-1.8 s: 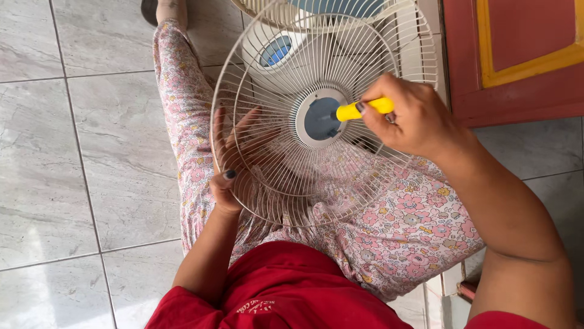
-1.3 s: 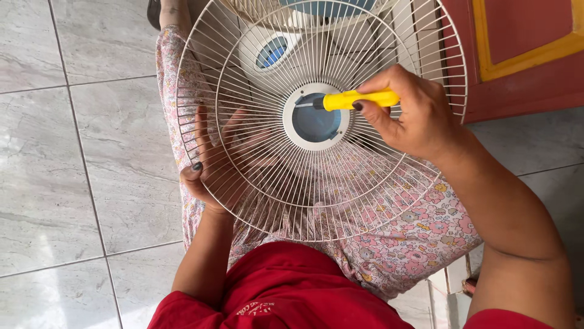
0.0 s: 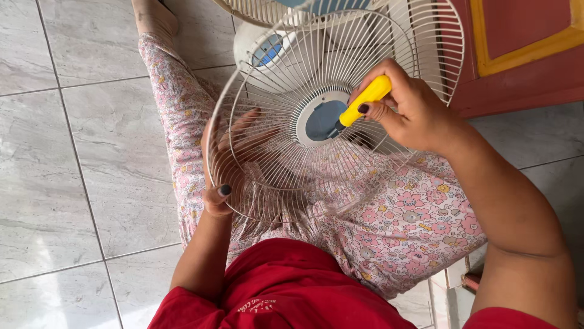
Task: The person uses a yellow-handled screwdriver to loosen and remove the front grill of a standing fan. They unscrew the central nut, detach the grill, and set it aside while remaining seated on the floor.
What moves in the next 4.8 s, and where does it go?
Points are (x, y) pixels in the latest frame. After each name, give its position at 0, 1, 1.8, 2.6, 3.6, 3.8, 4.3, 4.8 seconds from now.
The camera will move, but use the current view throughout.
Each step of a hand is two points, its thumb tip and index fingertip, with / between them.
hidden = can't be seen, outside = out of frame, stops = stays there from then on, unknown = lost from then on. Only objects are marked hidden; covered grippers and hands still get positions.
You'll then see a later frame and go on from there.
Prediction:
white wire front fan grill: (328, 115) (320, 119) (316, 119) (314, 118) (313, 117) (312, 117) (307, 112) (305, 110)
yellow-handled screwdriver: (360, 105) (349, 106) (341, 115) (347, 112) (354, 92) (362, 89) (374, 99) (370, 105)
left hand: (228, 187)/(218, 123) (235, 188)/(225, 119) (232, 185)/(217, 116) (232, 181)/(217, 114) (218, 171)/(206, 105) (216, 170)/(205, 104) (200, 161)/(195, 100) (191, 156)/(190, 100)
right hand: (362, 108)/(366, 89) (347, 109)/(353, 91) (341, 121)/(341, 103) (348, 118)/(349, 99) (358, 97)/(370, 77) (370, 94)/(382, 70) (378, 100)/(393, 77) (373, 112)/(382, 89)

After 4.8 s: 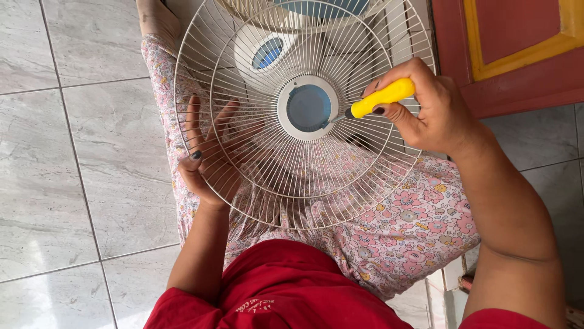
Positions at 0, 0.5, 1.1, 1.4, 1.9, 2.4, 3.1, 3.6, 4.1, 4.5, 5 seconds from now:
white wire front fan grill: (307, 107) (301, 105) (317, 113) (318, 115) (318, 117) (320, 116) (323, 115) (323, 115) (324, 116) (317, 112) (299, 115)
yellow-handled screwdriver: (372, 101) (361, 112) (356, 82) (353, 80) (361, 69) (365, 62) (373, 58) (373, 58) (375, 59) (420, 41) (528, 67)
left hand: (193, 152)/(192, 98) (195, 151)/(190, 101) (223, 161)/(209, 102) (223, 162)/(212, 103) (227, 163)/(215, 103) (228, 164)/(215, 102) (229, 168)/(216, 100) (230, 169)/(215, 100) (228, 168)/(216, 101) (210, 162)/(203, 99) (177, 134)/(185, 92)
right hand: (375, 107)/(384, 84) (349, 126)/(371, 103) (360, 86)/(367, 62) (354, 84)/(364, 56) (368, 56)/(376, 46) (380, 45)/(385, 35) (400, 31)/(396, 28) (401, 31)/(397, 29) (403, 29)/(397, 29) (445, 27)/(450, 15) (577, 22)/outside

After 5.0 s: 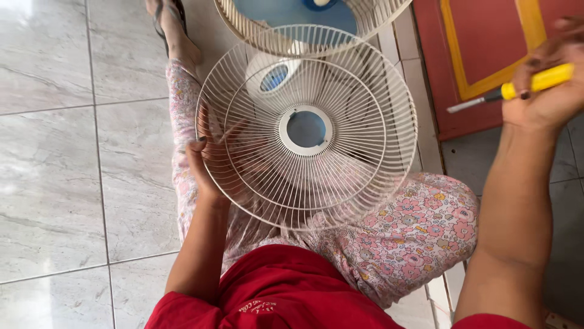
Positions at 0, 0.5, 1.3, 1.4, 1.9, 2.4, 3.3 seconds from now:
white wire front fan grill: (306, 128) (348, 73) (331, 7) outside (330, 7) (327, 13) (326, 12)
yellow-handled screwdriver: (516, 90) (452, 70) (446, 43) (422, 61) (364, 94) (360, 93) (357, 90)
left hand: (198, 138)/(208, 105) (221, 76)/(260, 78) outside outside outside outside outside
right hand: (555, 50)/(554, 30) (412, 74)/outside (422, 18)/outside (418, 23)/(428, 9) (374, 51)/(369, 48) (374, 52)/(365, 55) (372, 59)/(363, 54)

